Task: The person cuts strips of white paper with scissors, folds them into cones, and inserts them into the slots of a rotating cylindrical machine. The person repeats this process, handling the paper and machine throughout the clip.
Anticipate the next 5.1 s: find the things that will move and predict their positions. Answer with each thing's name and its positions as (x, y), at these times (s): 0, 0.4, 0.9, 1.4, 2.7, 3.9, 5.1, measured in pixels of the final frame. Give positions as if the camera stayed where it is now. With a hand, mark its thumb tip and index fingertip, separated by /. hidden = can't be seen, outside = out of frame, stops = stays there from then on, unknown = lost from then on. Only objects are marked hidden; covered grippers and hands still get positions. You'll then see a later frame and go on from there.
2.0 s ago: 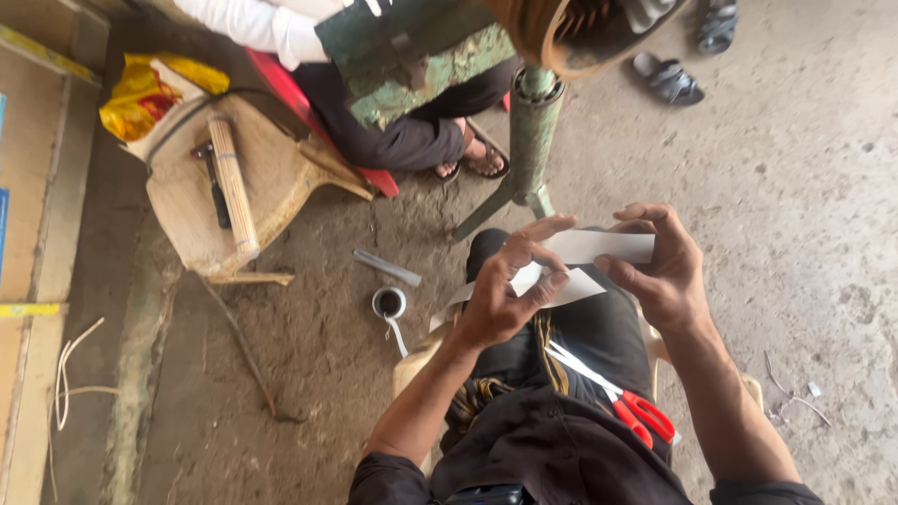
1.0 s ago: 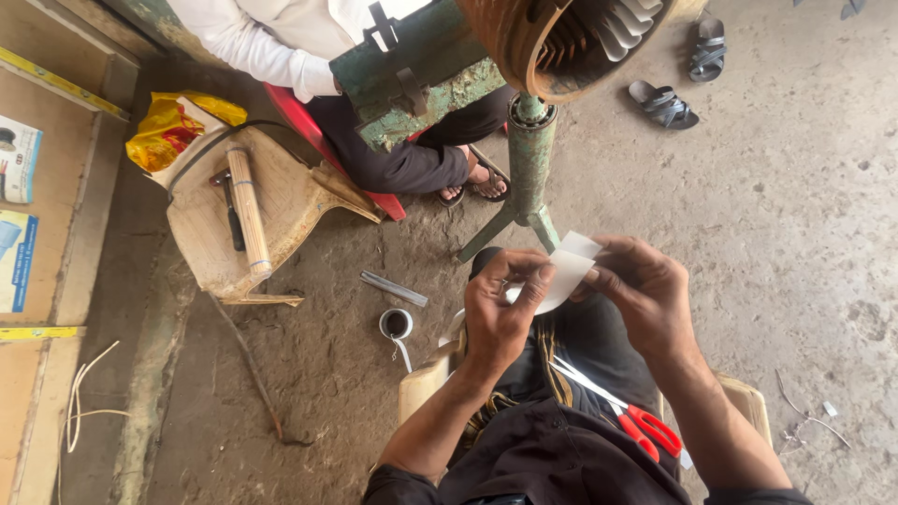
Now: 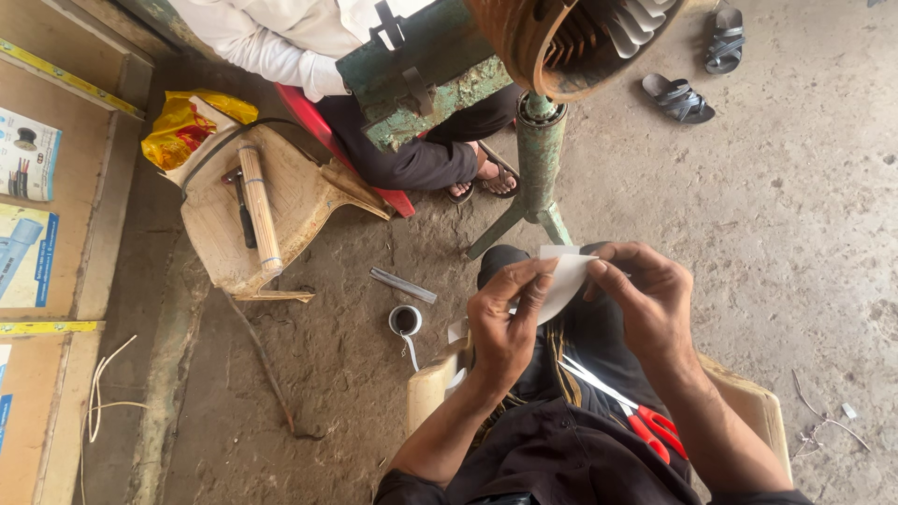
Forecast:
roll of white paper strip: (406, 320) (406, 320) (406, 320) (406, 320) (406, 320) (406, 320) (520, 305)
short white paper strip: (564, 282) (565, 286) (567, 296) (564, 299) (559, 294) (527, 265) (477, 112)
left hand: (549, 279)/(551, 261) (554, 291)/(553, 257) (556, 292)/(555, 260) (553, 292)/(555, 265) (555, 294)/(549, 254) (532, 259)/(554, 284) (504, 124)/(550, 157)
right hand: (596, 269)/(592, 261) (590, 271)/(591, 261) (588, 272)/(593, 264) (585, 276)/(589, 267) (586, 278)/(586, 266) (583, 227)/(595, 188) (571, 265)/(556, 279)

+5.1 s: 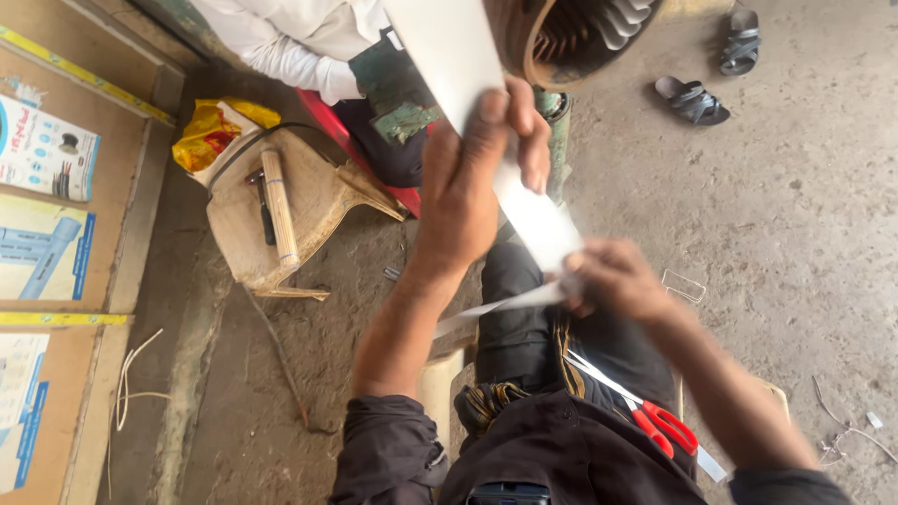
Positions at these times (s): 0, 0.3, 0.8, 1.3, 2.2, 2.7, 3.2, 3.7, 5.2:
red-handled scissors: (640, 407) (640, 407) (640, 407) (640, 407) (640, 407) (640, 407) (640, 407) (640, 407) (650, 422)
roll of white paper strip: (526, 299) (608, 256) (659, 333) (574, 204) (680, 185) (611, 290) (657, 267) (665, 274) (624, 248)
short white paper strip: (470, 98) (515, 134) (714, 125) (256, 83) (294, 184) (391, 237) (440, 268) (463, 279) (515, 303)
left hand: (494, 107)/(540, 141) (454, 72)/(500, 88) outside outside/(66, 66) (138, 149)/(180, 158) (385, 231)/(409, 232) (412, 251)/(437, 252) (418, 263)/(430, 253) (528, 292)/(529, 295)
right hand: (574, 258)/(560, 272) (683, 209)/(663, 217) (719, 339)/(681, 311) (594, 177)/(594, 167) unknown

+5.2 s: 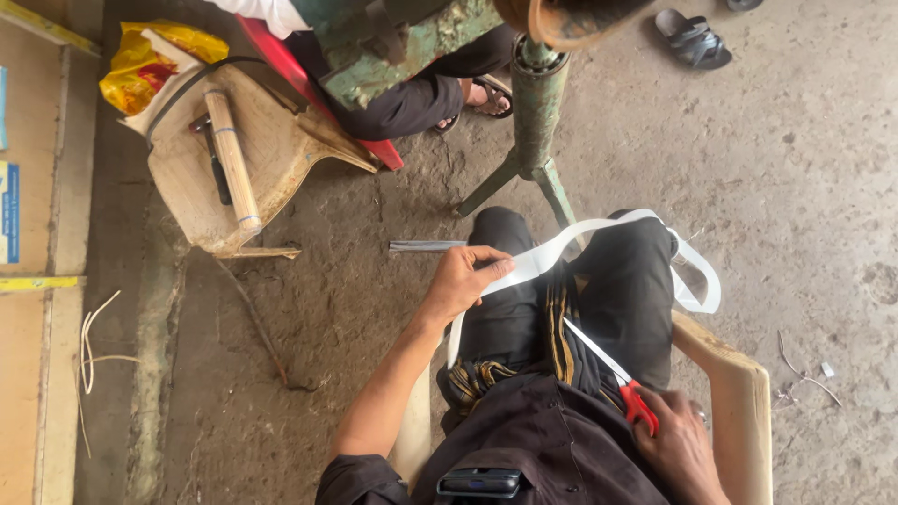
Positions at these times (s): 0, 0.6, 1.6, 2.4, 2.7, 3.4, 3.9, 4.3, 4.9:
red-handled scissors: (626, 384) (623, 373) (560, 340) (560, 338) (558, 337) (559, 336) (607, 365) (630, 358) (630, 358)
roll of white paper strip: (617, 220) (611, 215) (687, 263) (688, 262) (688, 261) (687, 259) (665, 240) stops
short white paper strip: (498, 276) (497, 267) (503, 289) (504, 287) (503, 288) (504, 293) (476, 282) (492, 296) (454, 312)
left hand: (512, 265)/(513, 267) (514, 255)/(516, 257) (528, 276)/(528, 278) (529, 276)/(527, 278) (528, 275)/(527, 278) (529, 282)/(528, 282) (486, 275)/(488, 275) (496, 289)/(497, 289) (456, 302)/(459, 305)
right hand: (641, 419)/(642, 386) (630, 408)/(611, 361) (571, 383)/(551, 324) (568, 383)/(553, 325) (566, 382)/(554, 326) (562, 381)/(556, 327) (629, 399)/(616, 369) (688, 314)/(677, 309) (656, 278)/(650, 267)

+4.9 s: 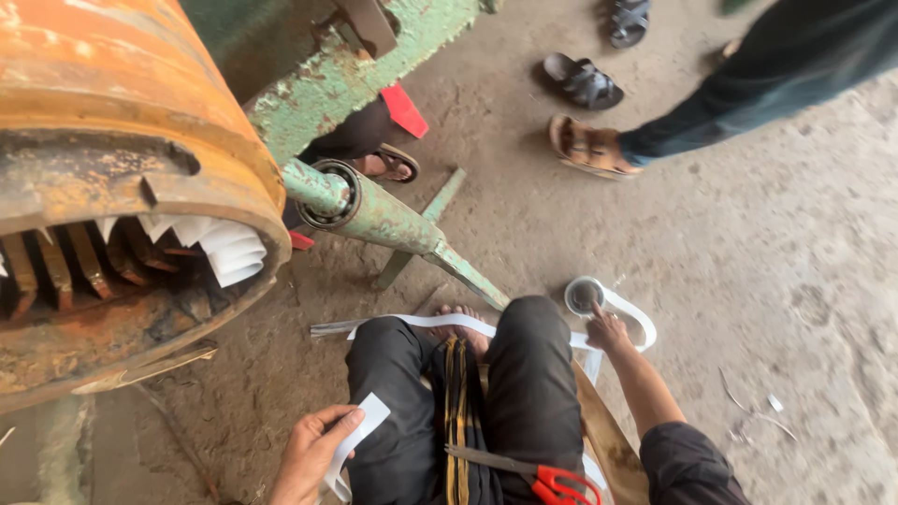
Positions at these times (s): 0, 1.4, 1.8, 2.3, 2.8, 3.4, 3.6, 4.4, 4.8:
roll of white paper strip: (585, 296) (459, 401) (457, 410) (434, 454) (422, 467) (490, 366) (479, 366) outside (512, 410)
short white paper strip: (358, 428) (410, 464) (401, 492) outside (402, 501) (429, 387) (433, 371) (384, 376) (376, 435)
left hand: (358, 417)/(365, 416) (415, 452)/(408, 453) (404, 476)/(400, 486) outside/(437, 481) (412, 501)/(423, 494) (450, 389)/(460, 378) (449, 368)/(458, 360) (400, 357)/(410, 346) (382, 447)/(394, 430)
right hand: (583, 338)/(577, 323) (532, 471)/(524, 327) (505, 448)/(499, 363) (493, 466)/(454, 387) (690, 320)/(672, 302) (758, 270)/(751, 242) (730, 294)/(718, 262) (571, 356)/(559, 301) (585, 470)/(565, 395)

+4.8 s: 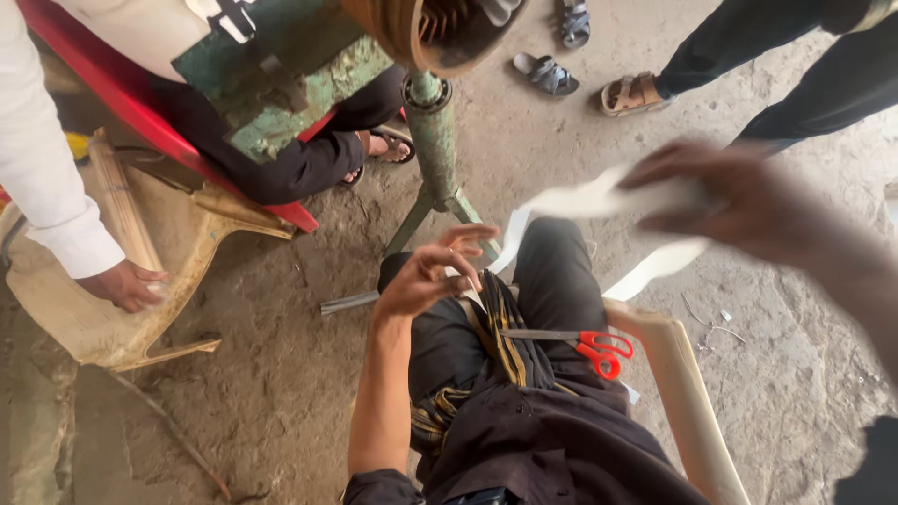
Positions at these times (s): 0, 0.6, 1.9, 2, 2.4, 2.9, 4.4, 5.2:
roll of white paper strip: (596, 199) (566, 250) (498, 278) (496, 278) (520, 256) (566, 223) (301, 162) (428, 216)
short white paper strip: (467, 288) (392, 270) (469, 307) (464, 316) (324, 269) hidden (203, 259) (225, 122)
left hand: (476, 292)/(479, 284) (356, 257)/(357, 251) (474, 264)/(472, 263) (474, 264)/(474, 260) (298, 232)/(302, 219) unknown
right hand: (648, 234)/(625, 195) (724, 263)/(676, 210) (509, 239)/(505, 232) (510, 241)/(505, 232) (539, 231)/(535, 217) (616, 167)/(612, 168) (209, 84)/(218, 64) (458, 166)/(453, 91)

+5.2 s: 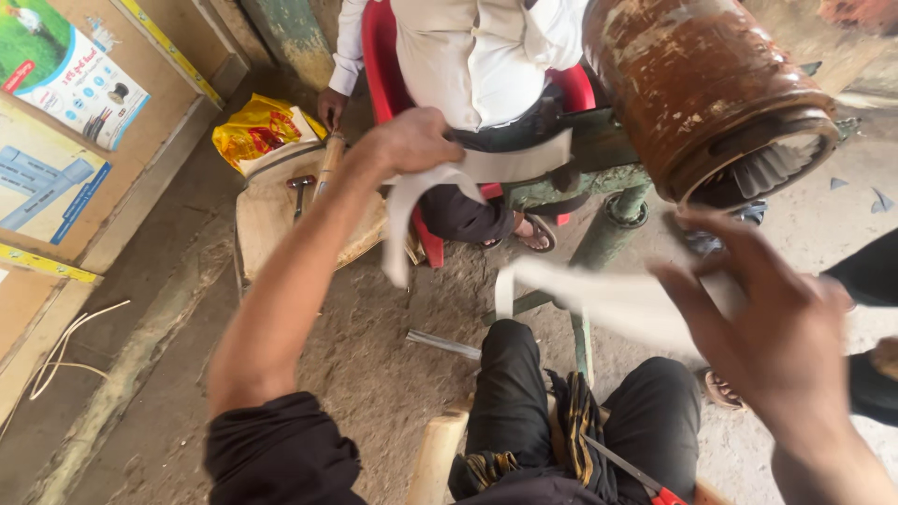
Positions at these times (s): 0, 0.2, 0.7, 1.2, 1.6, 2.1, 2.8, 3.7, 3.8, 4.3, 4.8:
roll of white paper strip: (617, 302) (663, 376) (686, 422) (670, 433) (659, 443) (650, 429) (632, 420) (735, 335) (745, 339) (706, 396) (677, 383)
short white paper strip: (470, 168) (468, 157) (453, 144) (477, 159) (494, 174) (485, 174) (471, 187) (554, 159) stops
left hand: (460, 155)/(442, 156) (476, 140)/(455, 144) (446, 125)/(427, 123) (492, 138)/(477, 140) (532, 145)/(503, 139) (516, 151)/(524, 112) (516, 215)/(524, 145) (594, 415)/(602, 411) (590, 422)/(597, 418) (571, 304)/(576, 295) (568, 119)/(592, 127)
right hand: (663, 277)/(690, 225) (714, 372)/(718, 322) (723, 404)/(725, 365) (705, 408)/(708, 374) (689, 408)/(692, 382) (691, 405)/(694, 385) (655, 417)/(662, 377) (824, 384)/(868, 355) (829, 384)/(857, 355) (769, 372)/(672, 336) (658, 385)/(657, 372)

